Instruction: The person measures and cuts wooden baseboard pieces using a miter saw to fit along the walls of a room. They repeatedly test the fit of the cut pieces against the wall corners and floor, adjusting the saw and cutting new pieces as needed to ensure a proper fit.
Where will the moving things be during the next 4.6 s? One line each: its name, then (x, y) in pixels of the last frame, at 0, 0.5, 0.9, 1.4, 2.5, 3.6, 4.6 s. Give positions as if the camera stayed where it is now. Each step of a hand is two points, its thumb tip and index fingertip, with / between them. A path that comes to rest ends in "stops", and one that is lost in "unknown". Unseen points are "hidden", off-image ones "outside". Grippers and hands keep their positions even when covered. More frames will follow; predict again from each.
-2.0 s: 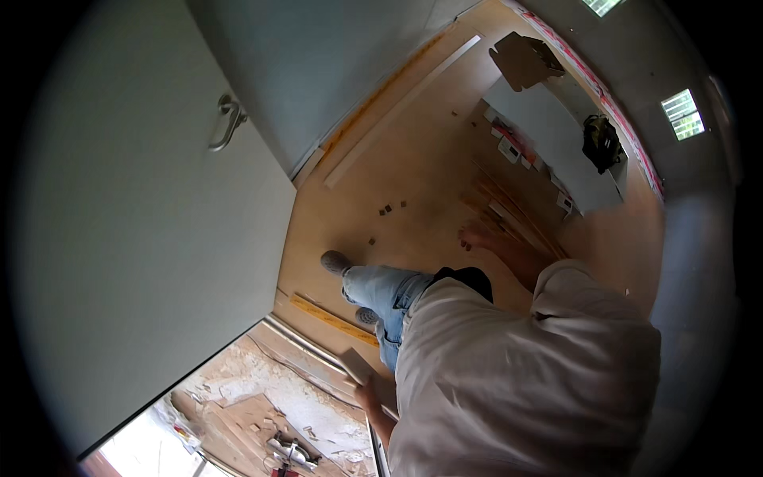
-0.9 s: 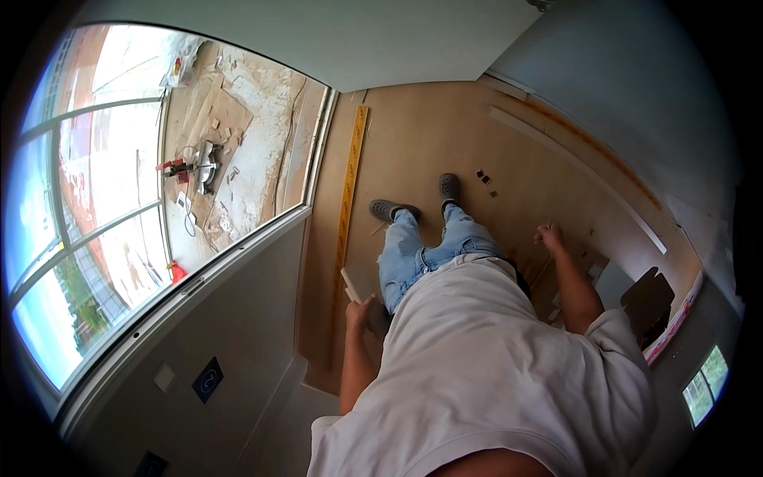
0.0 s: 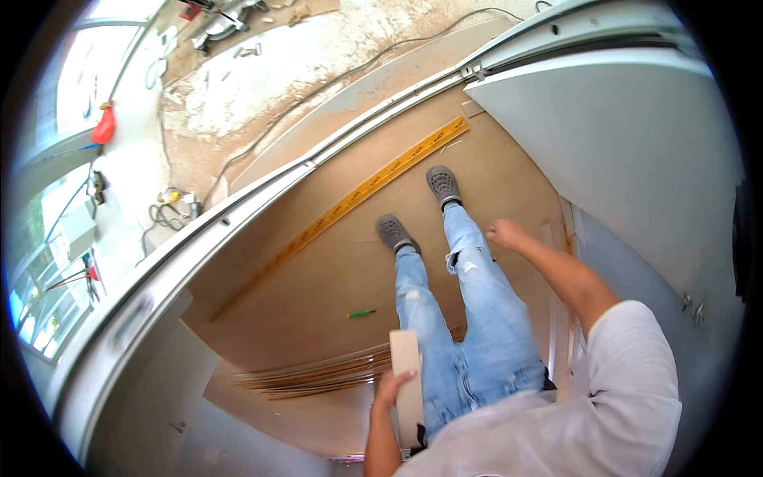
long baseboard with yellow backing: (343, 207) (365, 191) (374, 221) (341, 319) hidden hidden hidden
medium-length baseboard piece: (407, 382) (471, 352) (480, 366) (433, 367) (306, 449) hidden (49, 128)
left hand: (416, 372)/(415, 369) (473, 360)/(476, 368) (484, 365)/(487, 370) (431, 353)/(426, 353) (318, 449)/(299, 436) unknown
right hand: (489, 232)/(493, 229) (409, 158)/(404, 153) (435, 191)/(435, 189) (481, 287)/(482, 274) unknown

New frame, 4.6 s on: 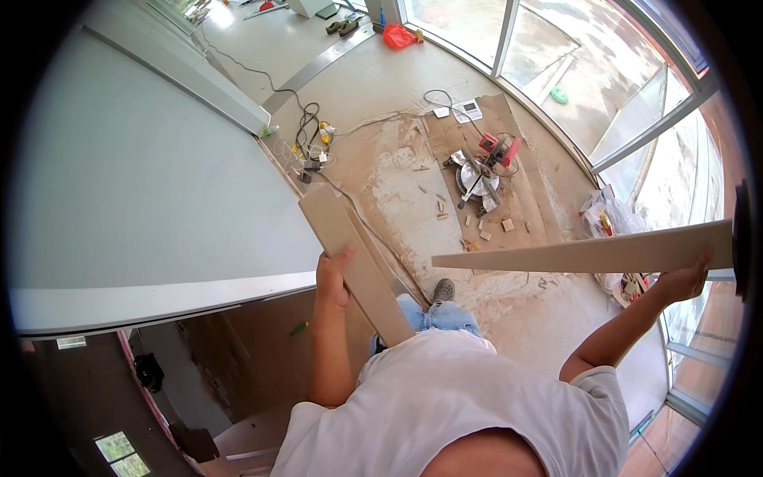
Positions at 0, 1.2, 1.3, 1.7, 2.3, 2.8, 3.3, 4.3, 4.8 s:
long baseboard with yellow backing: (632, 253) (500, 137) (484, 133) (460, 125) (427, 134) (423, 143) (415, 135) (418, 130) (425, 139)
medium-length baseboard piece: (355, 265) (448, 69) (453, 81) (433, 80) (403, 96) (418, 115) (438, 130) (442, 128) (435, 124)
short baseboard piece with yellow backing: hidden hidden hidden hidden (415, 98) (423, 113) (446, 125) stops
left hand: (353, 243)/(352, 234) (451, 78)/(456, 82) (455, 88)/(459, 94) (433, 85)/(437, 93) (400, 98)/(406, 102) (413, 116)/(420, 118) (436, 125)/(438, 124) stops
right hand: (708, 252)/(703, 245) (528, 153)/(518, 151) (501, 138)/(488, 134) (463, 115)/(449, 114) (469, 177)/(462, 178) (452, 177)/(449, 177) (432, 162)/(429, 163) (432, 151)/(429, 152) (468, 212)/(468, 217)

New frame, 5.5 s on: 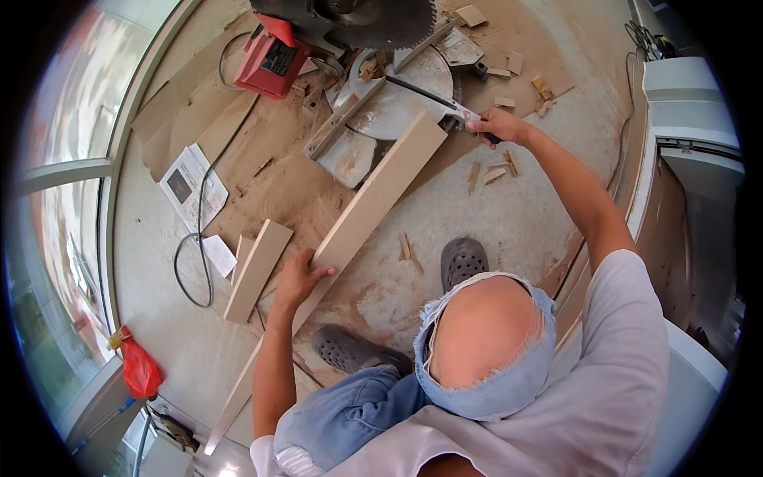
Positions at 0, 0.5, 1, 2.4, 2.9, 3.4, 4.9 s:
long baseboard with yellow backing: (317, 277) (282, 257) (257, 297) (283, 264) (265, 297) (276, 260) (302, 234)
red and silver miter saw: (376, 78) (397, 81) (399, 94) (401, 75) (399, 70) (398, 66) (407, 75)
left hand: (332, 270)/(315, 258) (293, 263)/(278, 264) (291, 256)/(278, 258) (373, 141)/(362, 135) (369, 143)/(362, 141) (369, 141)/(356, 141) (370, 140)/(362, 136)
right hand: (467, 124)/(480, 138) (434, 160)/(438, 180) (424, 166)/(424, 188) outside unknown

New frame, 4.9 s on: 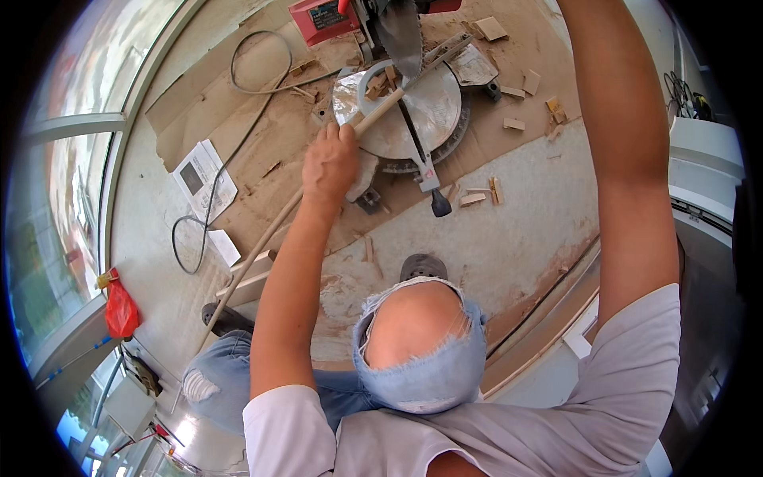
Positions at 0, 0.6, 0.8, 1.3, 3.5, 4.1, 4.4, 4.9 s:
long baseboard with yellow backing: (278, 222) (280, 218) (276, 220) (274, 223) (265, 337) (272, 335) (279, 330) (294, 323)
short baseboard piece with yellow backing: (256, 265) (256, 265) (256, 265) (256, 265) (256, 265) (264, 254) (293, 254) (355, 255)
red and silver miter saw: (399, 86) (406, 79) (403, 80) (407, 84) hidden (352, 176) stops
left hand: (352, 145)/(345, 140) (361, 140)/(350, 135) (358, 140)/(347, 135) (357, 141)/(347, 136) (339, 301)/(333, 287) (266, 261)/(253, 253) (280, 240)/(263, 221) (344, 268)/(342, 261)

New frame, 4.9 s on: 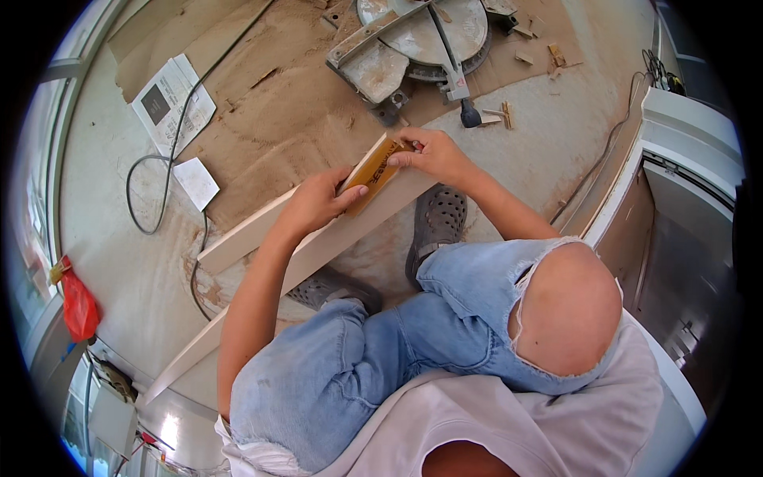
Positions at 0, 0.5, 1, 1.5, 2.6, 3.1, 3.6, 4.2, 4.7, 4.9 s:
long baseboard with yellow backing: (298, 266) (317, 253) (322, 251) (324, 252) (323, 253) (322, 256) (312, 255) (293, 272) stops
short baseboard piece with yellow backing: (373, 173) (402, 154) (415, 160) (416, 163) (418, 165) (418, 169) (415, 163) (423, 163) stops
red pencil: hidden (455, 150) hidden hidden hidden hidden hidden hidden (483, 164) (441, 194)
left hand: (363, 187)/(354, 183) (391, 166)/(387, 156) (419, 184)/(414, 168) (418, 186)/(412, 177) (419, 186)/(414, 181) (420, 187)/(412, 189) (413, 174)/(416, 177) (415, 170)/(424, 176) (417, 195)/(422, 187) (417, 195)/(415, 189)
right hand: (397, 155)/(395, 145) (436, 166)/(436, 144) (442, 169)/(452, 155) (443, 172)/(447, 151) (445, 175)/(447, 155) (445, 176)/(447, 160) (443, 170)/(445, 154) (453, 172)/(455, 154) (464, 162)/(466, 149) (445, 187)/(438, 185)

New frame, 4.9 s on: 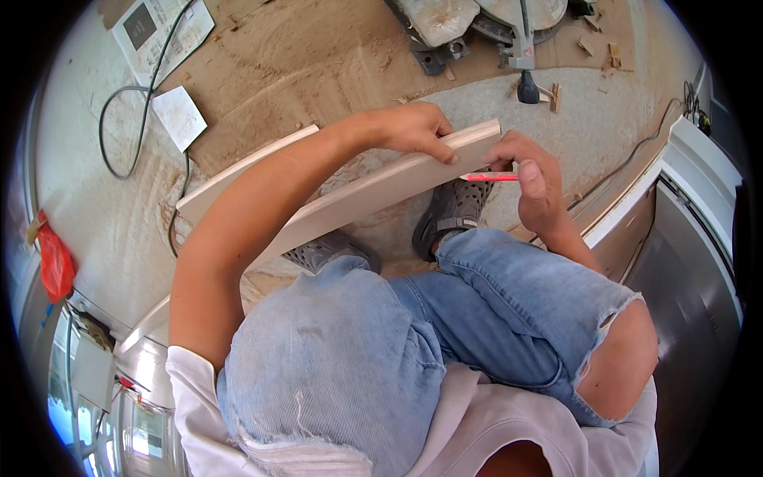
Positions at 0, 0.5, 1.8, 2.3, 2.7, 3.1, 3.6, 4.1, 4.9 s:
long baseboard with yellow backing: (292, 231) (298, 233) (308, 227) (276, 232) (287, 188) (279, 116) (315, 79) (337, 25) outside
short baseboard piece with yellow backing: (465, 131) (468, 137) (449, 132) (314, 69) (349, 83) stops
red and silver miter saw: (491, 19) (491, 19) (491, 19) (491, 19) (491, 19) (491, 19) (491, 19) (491, 19) outside
red pencil: (492, 176) (430, 193) (520, 128) hidden hidden hidden hidden hidden hidden
left hand: (453, 163)/(447, 152) (453, 160)/(439, 148) (428, 167)/(421, 146) (295, 111)/(280, 90) (295, 203)/(273, 193) (286, 129)/(267, 128) (309, 94)/(291, 92) (363, 21)/(344, 15) outside
right hand: (500, 170)/(490, 164) (423, 188)/(421, 178) (514, 121)/(508, 115) (481, 115)/(470, 109) (543, 54)/(532, 50) (544, 4)/outside outside (539, 62)/(522, 66) (512, 54)/(490, 83)

